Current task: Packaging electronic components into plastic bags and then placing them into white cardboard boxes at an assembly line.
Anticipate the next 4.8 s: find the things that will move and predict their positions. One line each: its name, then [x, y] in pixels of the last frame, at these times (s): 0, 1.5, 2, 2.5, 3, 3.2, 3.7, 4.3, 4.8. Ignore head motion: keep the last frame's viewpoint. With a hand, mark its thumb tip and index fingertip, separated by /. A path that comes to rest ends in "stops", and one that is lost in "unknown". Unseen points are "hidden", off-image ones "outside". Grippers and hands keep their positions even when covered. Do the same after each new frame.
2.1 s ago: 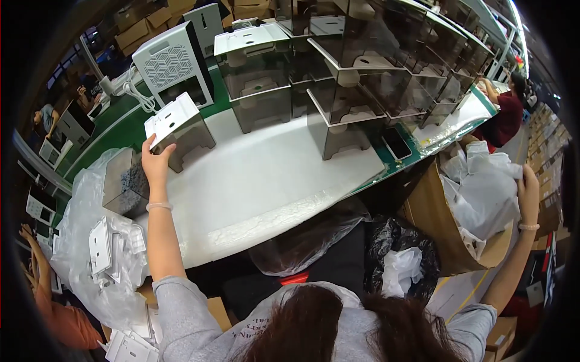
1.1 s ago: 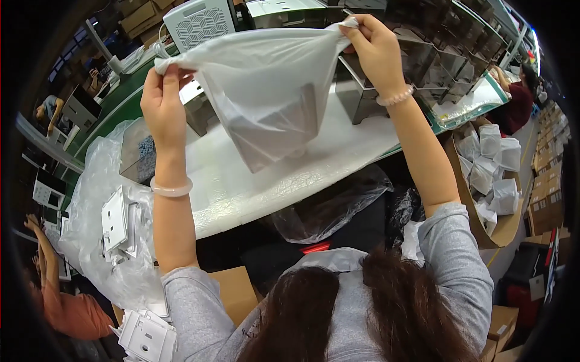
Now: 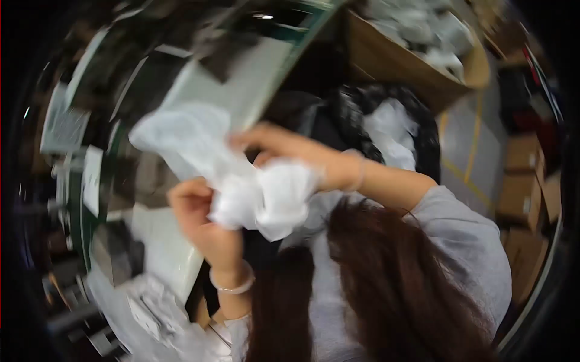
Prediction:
smoky transparent plastic tank: [227, 52] [183, 129] [210, 105] [189, 131] [189, 131] [189, 131] [189, 131] [189, 131] [219, 121]
small blue rubber plug: hidden hidden hidden [130, 216] [212, 173] [231, 192] [202, 89] hidden hidden
white plastic tank lid: hidden outside outside outside outside outside outside outside [165, 184]
left hand: [236, 189]/[206, 180] [163, 202]/[160, 178] [140, 215]/[138, 214] [131, 219]/[129, 217] [214, 181]/[213, 182] [221, 218]/[209, 217] outside outside [166, 212]/[159, 200]
right hand: [268, 184]/[241, 155] [247, 145]/[235, 84] [261, 93]/[250, 76] [251, 85]/[241, 72] [228, 175]/[211, 168] [236, 171]/[220, 173] [214, 99]/[212, 95] [229, 110]/[223, 106] [180, 104]/[181, 103]

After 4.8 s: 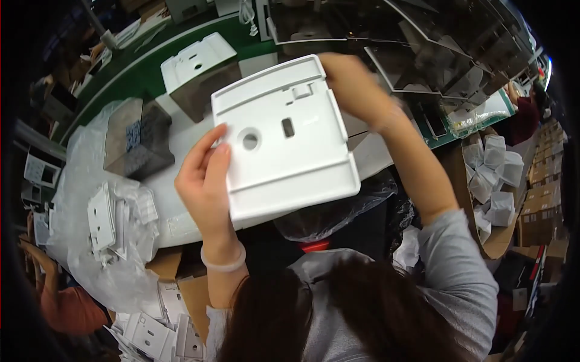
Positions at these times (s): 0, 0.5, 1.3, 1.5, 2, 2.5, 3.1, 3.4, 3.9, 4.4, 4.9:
smoky transparent plastic tank: [359, 136] [292, 148] [315, 141] stops
white plastic tank lid: [283, 138] [285, 114] [315, 133] stops
pair of white plastic lids: [101, 216] [101, 216] [101, 216] [108, 211] [97, 215] [163, 289] [181, 284] [186, 285] [205, 286] [208, 276] [204, 271]
white ribbed plastic float: hidden hidden hidden hidden hidden hidden [127, 210] [158, 244] [185, 265] [195, 257] [177, 271]
left hand: [219, 150]/[220, 132] [223, 115]/[231, 104] [204, 125]/[199, 103] [133, 201]/[119, 185] [128, 220]/[111, 201] [183, 315]/[162, 300] [189, 301]/[174, 305] [193, 289]/[172, 293] [211, 293]/[183, 291] [211, 290]/[189, 289] [200, 302]/[189, 286]
right hand: [317, 81]/[315, 80] [357, 137]/[359, 139] [399, 134]/[396, 136] [372, 176]/[371, 181] [211, 202]/[193, 183] [191, 276]/[167, 254] [136, 214]/[117, 211] [171, 250]/[141, 252] [207, 254]/[188, 281] [129, 212]/[126, 212] [132, 186]/[139, 170]

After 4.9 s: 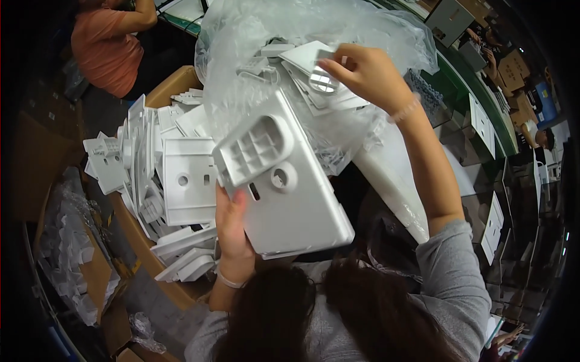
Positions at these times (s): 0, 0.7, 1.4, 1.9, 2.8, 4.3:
pair of white plastic lids: [283, 181] [261, 189] [335, 206] [302, 209] [257, 176] [257, 176]
white ribbed plastic float: [255, 149] [285, 150] [326, 153] [279, 160] hidden hidden
white ribbed plastic float: [324, 75] [336, 199] [383, 193] [339, 191] [269, 161] [269, 161]
pair of white plastic lids: [306, 60] [306, 60] [306, 60] [306, 60] [304, 57] [280, 172]
left hand: [238, 190]/[239, 167] [261, 184]/[292, 186] [328, 194]/[364, 209] [310, 199]/[341, 210] [246, 190]/[229, 162] [265, 194]/[226, 159]
right hand: [324, 68]/[337, 69] [345, 191]/[343, 186] [372, 185]/[376, 179] [351, 179]/[341, 178] [319, 74]/[315, 69] [321, 98]/[323, 87]

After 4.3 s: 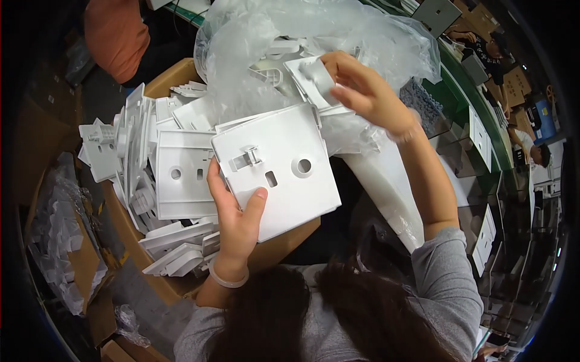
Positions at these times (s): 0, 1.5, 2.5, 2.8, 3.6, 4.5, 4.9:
pair of white plastic lids: [276, 171] [236, 177] [245, 128] [148, 163] [167, 176] stops
white ribbed plastic float: [318, 80] [200, 135] hidden hidden hidden hidden hidden
white ribbed plastic float: hidden [321, 74] [261, 178] [163, 165] [191, 156] stops
pair of white plastic lids: [306, 86] [306, 86] [306, 86] [306, 86] [305, 81] [272, 164] [279, 184]
white ribbed plastic float: hidden hidden hidden hidden hidden [327, 117] [297, 160]
left hand: [259, 192]/[221, 154] [215, 181]/[250, 146] [210, 179]/[172, 137] [122, 187]/[99, 151] [242, 170]/[258, 128] [263, 187]/[233, 150] [267, 201]/[238, 156]
right hand: [324, 99]/[327, 88] [344, 83]/[329, 61] [362, 168]/[358, 142] [361, 133]/[356, 124] [348, 115]/[331, 86] [340, 141]/[329, 87] [315, 179]/[297, 138]

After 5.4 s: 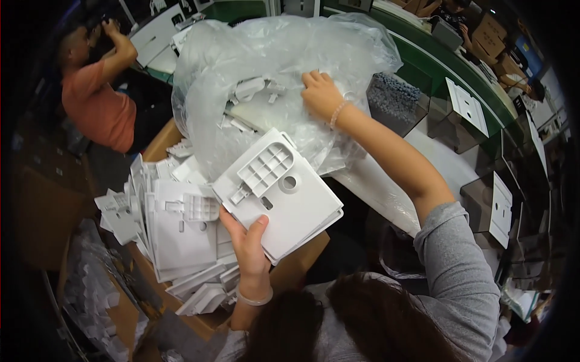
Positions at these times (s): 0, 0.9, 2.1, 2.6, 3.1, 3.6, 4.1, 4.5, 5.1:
pair of white plastic lids: [278, 195] [301, 233] [149, 136] [174, 159] [178, 154] [185, 147] hidden hidden hidden
white ribbed plastic float: [265, 168] [256, 180] hidden hidden hidden hidden hidden hidden hidden
white ribbed plastic float: hidden [341, 184] [154, 119] hidden hidden hidden hidden hidden hidden
large clear bag of white parts: [276, 86] [276, 86] [285, 96] [289, 87] [281, 75] [274, 59] [256, 79] [259, 78] [254, 87]
left hand: [262, 218]/[231, 191] [288, 208]/[326, 202] [140, 128]/[128, 114] [182, 149]/[166, 135] [249, 30]/[260, 28] [257, 63]/[251, 57] [246, 124]/[306, 81] [221, 96]/[220, 85] [249, 64]/[250, 64]
right hand: [308, 98]/[309, 97] [346, 221]/[332, 158] [238, 110]/[226, 111] outside outside [314, 117]/[323, 63] [288, 146]/[287, 141] [265, 121]/[270, 104] [269, 184]/[279, 175]

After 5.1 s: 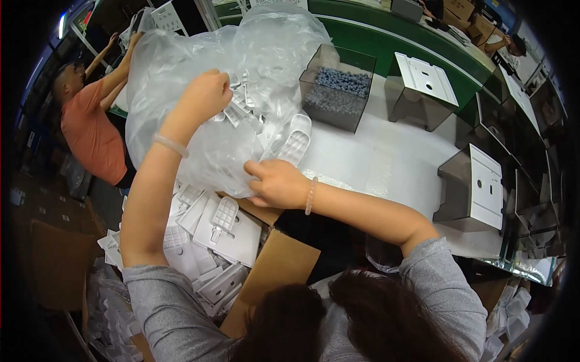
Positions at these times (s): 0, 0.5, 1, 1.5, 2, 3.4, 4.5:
large clear bag of white parts: [227, 109] [227, 114] [237, 121] [233, 111] [234, 110] [227, 119] [473, 176]
left hand: [217, 89]/[219, 88] [209, 77]/[205, 70] [229, 107]/[230, 97] [229, 65]/[222, 55] [225, 92]/[228, 79] [209, 105]/[201, 100] [508, 223]/[515, 216]
right hand: [256, 197]/[262, 187] [260, 222]/[264, 212] [258, 223]/[263, 212] [254, 233]/[257, 222] [249, 232]/[254, 221] [246, 214]/[249, 207] [472, 215]/[486, 204]

